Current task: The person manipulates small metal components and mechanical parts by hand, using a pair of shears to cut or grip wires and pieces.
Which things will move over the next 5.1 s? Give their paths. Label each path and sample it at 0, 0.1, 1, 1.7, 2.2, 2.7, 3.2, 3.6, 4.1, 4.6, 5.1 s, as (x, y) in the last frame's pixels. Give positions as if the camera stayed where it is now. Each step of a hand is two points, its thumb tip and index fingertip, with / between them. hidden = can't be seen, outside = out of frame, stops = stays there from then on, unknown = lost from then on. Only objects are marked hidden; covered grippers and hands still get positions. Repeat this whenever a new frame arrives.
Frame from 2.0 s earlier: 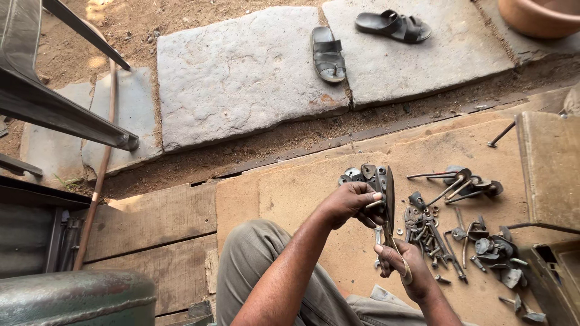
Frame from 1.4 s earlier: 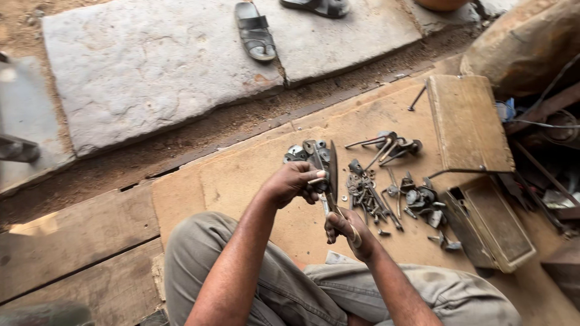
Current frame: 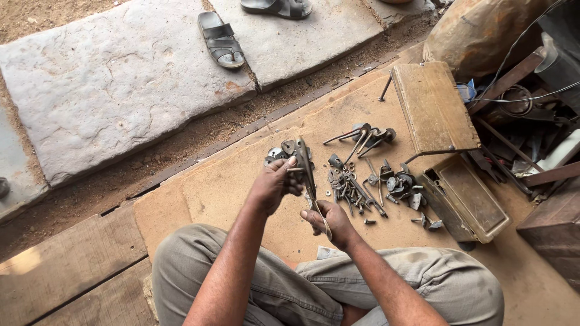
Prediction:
small metal clamp with pin: (295, 172) (299, 173) (297, 176) (301, 170) (305, 179) (297, 173) (300, 174) (302, 179) (299, 174) (304, 166) (309, 172)
left hand: (293, 159)/(297, 170) (296, 165)/(302, 171) (298, 175)/(299, 175) (301, 168)/(305, 172) (305, 174)/(305, 180) (298, 163)/(297, 172) (303, 165)/(304, 171) (303, 174)/(300, 181) (299, 167)/(298, 175) (303, 170)/(304, 169) (307, 176)/(306, 177)
right hand: (302, 213)/(311, 220) (302, 211)/(310, 218) (308, 215)/(315, 220) (302, 211)/(312, 219) (310, 211)/(313, 221) (309, 213)/(316, 220) (307, 210)/(312, 218) (314, 210)/(314, 229) (311, 215)/(319, 222) (304, 205)/(311, 214) (307, 206)/(311, 217)

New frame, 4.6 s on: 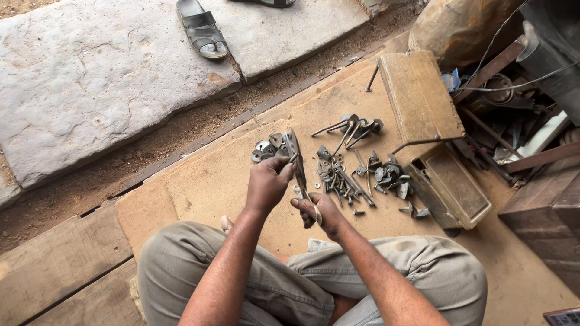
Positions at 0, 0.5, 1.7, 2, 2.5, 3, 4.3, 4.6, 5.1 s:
small metal clamp with pin: (292, 162) (298, 168) (296, 164) (293, 167) (293, 170) (298, 172) (291, 173) (285, 172) (278, 170)
left hand: (292, 166)/(292, 165) (296, 172)/(294, 173) (294, 167)/(292, 163) (294, 170)/(290, 172) (293, 172)/(292, 169) (296, 172)/(296, 170) (293, 176)/(285, 175) (290, 175)/(283, 176) (284, 174)/(283, 172)

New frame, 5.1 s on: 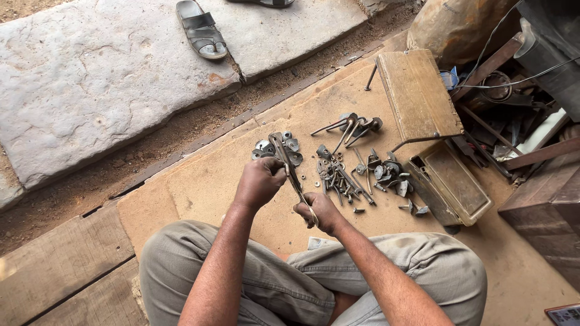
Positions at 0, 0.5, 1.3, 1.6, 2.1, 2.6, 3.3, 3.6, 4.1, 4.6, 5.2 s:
brass-handled scissors: (295, 184) (315, 175) (422, 155) (448, 151) (453, 149) (434, 157) (302, 210) (304, 217) stops
small metal clamp with pin: (279, 167) (285, 169) (331, 192) (360, 186) (366, 183) (373, 179) (271, 155) (273, 158) (280, 162) (288, 166) (294, 173)
thin bent metal rod: (359, 157) (359, 157) (359, 157) (359, 157) (359, 157) hidden hidden hidden hidden (343, 157) (320, 156)
left hand: (285, 171)/(284, 169) (291, 165)/(291, 168) (336, 196)/(327, 201) (369, 189)/(356, 187) (380, 173)/(385, 166) (369, 177)/(366, 168) (271, 157)/(279, 147) (279, 158)/(280, 154) (287, 162)/(285, 163) (291, 167)/(292, 162) (300, 177)/(301, 171)
right hand: (295, 207)/(300, 212) (305, 192)/(310, 199) (405, 176)/(424, 186) (425, 174)/(446, 190) (430, 168)/(446, 179) (413, 171)/(426, 183) (322, 220)/(318, 214) (336, 192)/(330, 188) (363, 185)/(367, 182) (343, 169)/(349, 167) (324, 154)/(320, 150)

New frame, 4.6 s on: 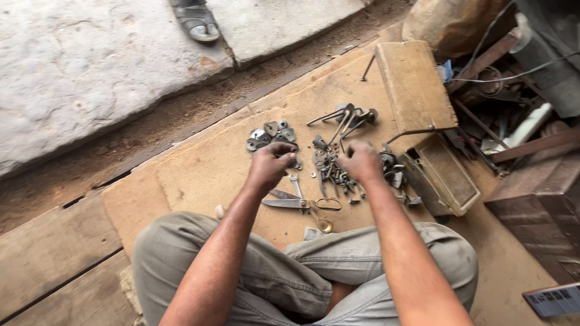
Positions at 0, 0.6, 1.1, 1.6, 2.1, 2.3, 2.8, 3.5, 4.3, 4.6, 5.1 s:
small metal clamp with pin: (290, 154) (296, 162) (295, 161) (302, 165) (302, 167) (301, 166) (302, 165) (303, 167) stops
thin bent metal rod: (343, 147) (323, 144) (324, 147) (324, 149) (327, 154) (327, 154) (328, 147) (321, 155) (321, 148) stops
left hand: (293, 155)/(294, 151) (301, 166)/(303, 159) (300, 168)/(303, 158) (308, 167)/(307, 164) (309, 168)/(307, 165) (308, 168)/(308, 166) (307, 166)/(307, 165) (310, 170)/(311, 167) stops
right hand: (343, 158)/(350, 157) (328, 141)/(323, 138) (323, 145)/(322, 142) (326, 149)/(327, 137) (343, 140)/(337, 130) (343, 140)/(338, 135) (355, 128)/(340, 120) (336, 137)/(337, 136) (335, 137)/(330, 135) (336, 135)/(334, 135) (336, 135)/(336, 134)

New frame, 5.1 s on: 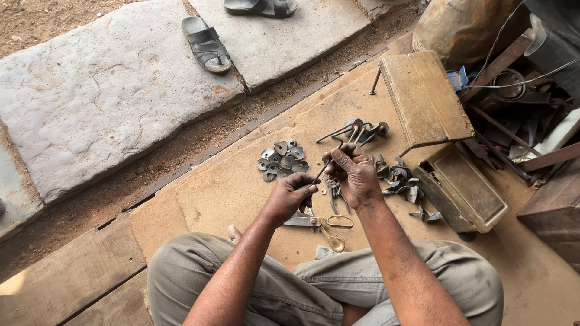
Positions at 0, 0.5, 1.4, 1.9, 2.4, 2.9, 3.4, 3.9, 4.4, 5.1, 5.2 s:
thin bent metal rod: (327, 163) (326, 163) (327, 161) (328, 160) (328, 159) (329, 161) (327, 165) (330, 160) (328, 168) (322, 170) (347, 151)
left hand: (314, 186)/(316, 183) (315, 185)/(317, 182) (315, 186)/(317, 182) (315, 186)/(317, 183) (315, 186)/(317, 184) (316, 186)/(318, 182) (315, 186)/(317, 183) (316, 186)/(318, 182) (311, 186)/(308, 166) (312, 188)/(306, 163) (308, 187)/(303, 166)
right hand: (338, 151)/(338, 150) (340, 149)/(336, 149) (340, 150)/(338, 147) (342, 150)/(336, 146) (339, 151)/(335, 149) (342, 149)/(336, 146) (337, 150)/(336, 149) (345, 147)/(338, 144) (326, 166)/(324, 163) (324, 172)/(324, 173) (345, 154)/(345, 156)

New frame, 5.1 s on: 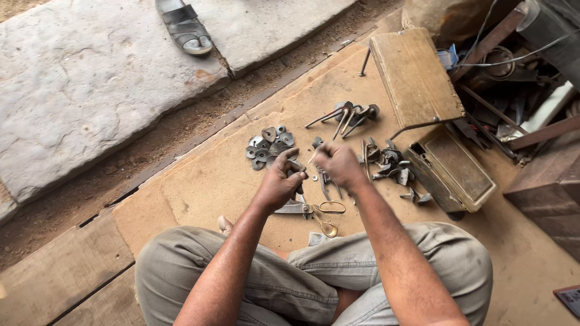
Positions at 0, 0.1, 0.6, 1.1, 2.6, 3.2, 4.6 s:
brass-handled scissors: (307, 209) (307, 209) (307, 209) (307, 209) (305, 217) (323, 214) (307, 190)
small metal clamp with pin: (295, 167) (293, 166) (287, 166) (285, 165) (275, 157) (266, 154) (260, 155)
thin bent metal rod: (314, 156) (339, 136) (375, 139) (374, 135) (423, 123) stops
left hand: (303, 174)/(297, 149) (299, 173)/(293, 152) (294, 168)/(296, 165) (288, 174)/(290, 152) (283, 163)/(281, 150) (280, 155)/(276, 154) (272, 149)/(268, 147)
right hand: (316, 158)/(315, 159) (337, 139)/(337, 142) (368, 143)/(368, 148) (370, 137)/(366, 138) (325, 222)/(329, 212) (318, 219)/(329, 217) (308, 192)/(307, 195)

